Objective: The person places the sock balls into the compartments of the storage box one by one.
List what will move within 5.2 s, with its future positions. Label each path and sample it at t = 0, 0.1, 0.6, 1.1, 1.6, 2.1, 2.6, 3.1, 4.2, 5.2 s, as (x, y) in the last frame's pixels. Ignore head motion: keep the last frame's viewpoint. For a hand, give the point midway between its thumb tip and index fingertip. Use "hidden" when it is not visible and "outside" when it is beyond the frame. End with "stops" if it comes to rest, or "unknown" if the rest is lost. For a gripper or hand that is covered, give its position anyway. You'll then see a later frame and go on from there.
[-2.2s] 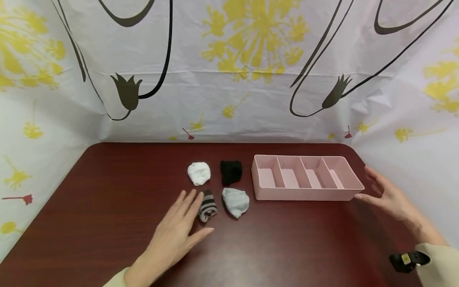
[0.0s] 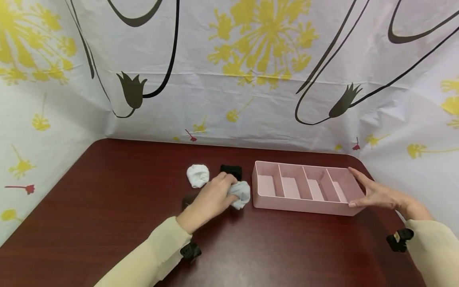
light gray sock ball: (240, 194) (243, 189) (265, 175) (272, 178) (272, 184) (272, 187) (272, 188) (267, 184) stops
brown striped sock ball: (190, 203) (190, 203) (190, 203) (190, 203) (190, 203) (190, 203) (190, 203) (190, 203) (190, 203) (202, 209)
left hand: (242, 191) (246, 186) (267, 171) (275, 174) (273, 179) (273, 184) (273, 185) (271, 183) (202, 202) (202, 206)

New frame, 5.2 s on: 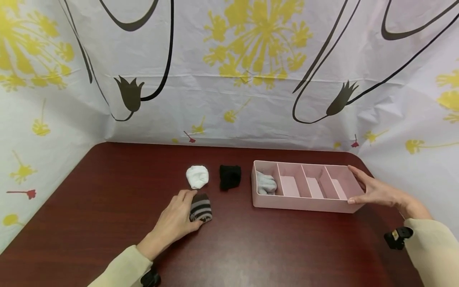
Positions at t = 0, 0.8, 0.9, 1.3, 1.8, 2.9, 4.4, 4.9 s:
brown striped sock ball: (200, 208) (211, 200) (217, 197) (250, 181) (281, 176) (295, 183) (289, 183) (289, 183)
left hand: (202, 207) (211, 198) (217, 194) (251, 179) (283, 171) (295, 182) (255, 168) (237, 170)

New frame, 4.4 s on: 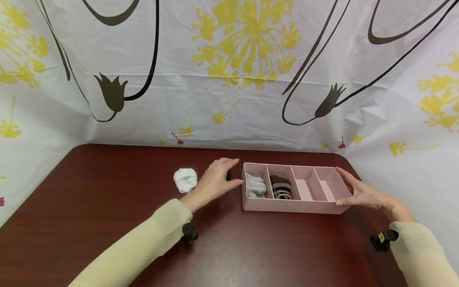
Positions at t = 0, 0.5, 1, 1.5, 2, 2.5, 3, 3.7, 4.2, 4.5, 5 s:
black sock ball: (227, 175) (227, 175) (221, 178) (222, 179) (222, 179) (231, 175) (274, 175) (306, 179) (312, 181) (311, 184) (311, 187)
left hand: (245, 170) (227, 172) (226, 176) (225, 176) (225, 175) (236, 171) (277, 170) (308, 173) (312, 177) stops

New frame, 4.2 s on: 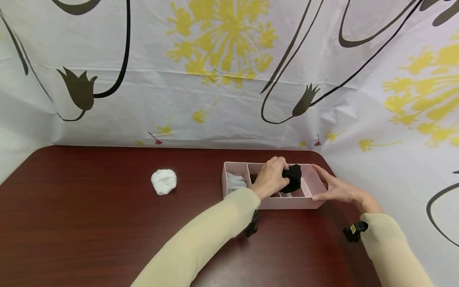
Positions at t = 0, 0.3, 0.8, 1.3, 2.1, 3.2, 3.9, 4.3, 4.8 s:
black sock ball: (290, 178) (290, 181) (290, 184) (290, 187) (286, 188) stops
left hand: (291, 174) (290, 176) (291, 176) (290, 178) (291, 185) (200, 172) (170, 176) (169, 178) (167, 180)

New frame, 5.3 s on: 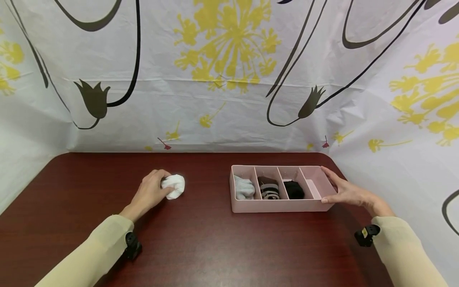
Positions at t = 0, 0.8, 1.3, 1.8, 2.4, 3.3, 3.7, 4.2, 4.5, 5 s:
white sock ball: (173, 186) (183, 182) (201, 175) (227, 169) (265, 169) (303, 176) (314, 175) (321, 178) (322, 180) (325, 184)
left hand: (175, 184) (185, 180) (203, 173) (228, 167) (266, 165) (302, 172) (313, 171) (318, 174) (320, 177) (323, 180)

